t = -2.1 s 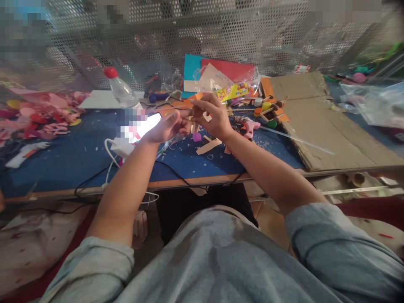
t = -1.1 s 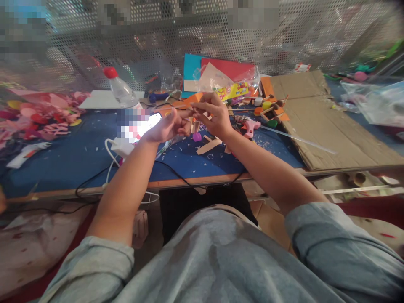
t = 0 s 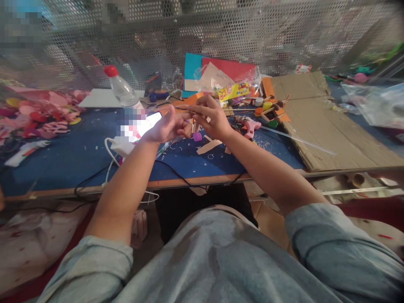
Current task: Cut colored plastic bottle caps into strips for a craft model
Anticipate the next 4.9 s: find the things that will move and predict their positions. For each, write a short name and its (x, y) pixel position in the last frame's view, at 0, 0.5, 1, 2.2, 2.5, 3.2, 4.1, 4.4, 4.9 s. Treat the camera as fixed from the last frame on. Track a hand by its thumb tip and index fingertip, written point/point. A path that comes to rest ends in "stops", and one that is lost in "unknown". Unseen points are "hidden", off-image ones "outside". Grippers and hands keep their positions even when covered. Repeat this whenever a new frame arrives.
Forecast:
left hand: (176, 102)/(197, 127) (182, 100)/(203, 117) (180, 98)/(205, 112) (191, 113)/(197, 112) (186, 105)/(188, 105) (185, 109)/(193, 103) (192, 113)/(192, 109) (192, 113)/(190, 109) (190, 110)/(185, 112)
right hand: (195, 116)/(185, 108) (194, 116)/(184, 108) (200, 111)/(190, 100) (194, 115)/(187, 106) (194, 116)/(191, 103) (195, 114)/(194, 103) (192, 116)/(190, 110) stops

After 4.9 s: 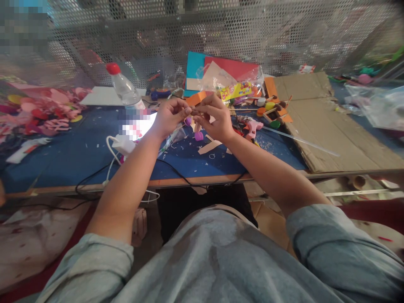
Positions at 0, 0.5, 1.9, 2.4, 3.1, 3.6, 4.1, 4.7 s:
left hand: (192, 109)/(187, 111) (192, 111)/(191, 108) (196, 112)/(196, 112) (196, 114)/(196, 113) (197, 115)/(198, 114) (197, 116)/(196, 116) (195, 114)/(197, 115) (195, 113)/(195, 120)

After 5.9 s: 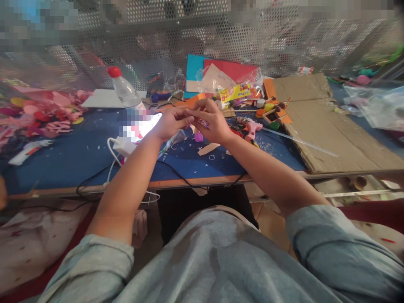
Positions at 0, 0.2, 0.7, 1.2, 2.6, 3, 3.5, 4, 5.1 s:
left hand: (196, 118)/(196, 120) (195, 117)/(196, 121) (197, 118)/(196, 119) (196, 117)/(193, 124) (198, 119)/(197, 120) (201, 124)/(201, 125) (197, 114)/(195, 117) (194, 115)/(189, 129) (197, 113)/(195, 124)
right hand: (192, 121)/(184, 113) (192, 119)/(187, 115) (193, 122)/(184, 114) (192, 121)/(188, 118) (192, 118)/(195, 120) (189, 125)/(199, 122) (194, 122)/(185, 110) (193, 119)/(192, 120) (187, 129)/(205, 125)

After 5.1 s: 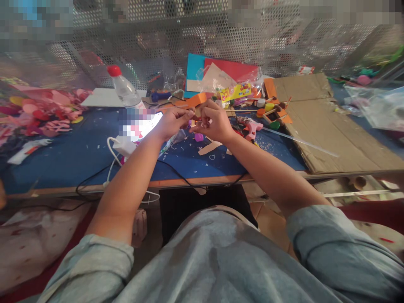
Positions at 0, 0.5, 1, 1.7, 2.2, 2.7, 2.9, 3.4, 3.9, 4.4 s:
left hand: (197, 113)/(195, 124) (204, 126)/(193, 136) (207, 127)/(200, 132) (194, 110)/(194, 110) (195, 112)/(196, 107) (193, 110)/(197, 105) (195, 115)/(195, 103) (196, 115)/(196, 104) (196, 116)/(196, 103) (197, 114)/(199, 118)
right hand: (188, 129)/(205, 125) (185, 133)/(203, 126) (184, 137)/(187, 116) (190, 124)/(185, 105) (191, 119)/(187, 115) (192, 118)/(188, 112) (191, 120)/(190, 112) (192, 120)/(189, 114) (192, 119)/(187, 112) (194, 117)/(187, 111)

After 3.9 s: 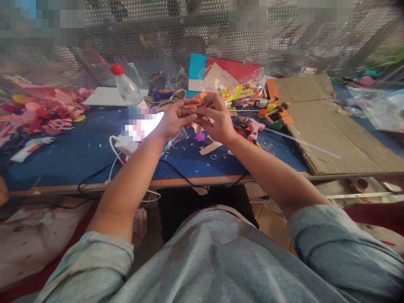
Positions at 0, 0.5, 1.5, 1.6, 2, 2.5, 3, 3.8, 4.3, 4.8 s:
left hand: (198, 116)/(198, 103) (199, 113)/(201, 118) (197, 113)/(195, 120) (197, 112)/(196, 119) (198, 113)/(200, 117) (198, 114)/(201, 117) (198, 113)/(198, 118) (198, 112)/(199, 116) (201, 116)/(201, 119) (200, 114)/(202, 118)

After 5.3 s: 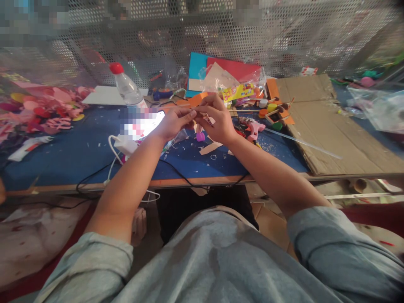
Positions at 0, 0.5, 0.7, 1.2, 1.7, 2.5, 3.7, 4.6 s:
right hand: (197, 118)/(190, 110) (198, 117)/(190, 109) (197, 118)/(190, 106) (196, 119)/(192, 104) (196, 119)/(191, 108) (195, 119)/(197, 115) (194, 121)/(196, 109) (195, 118)/(198, 114)

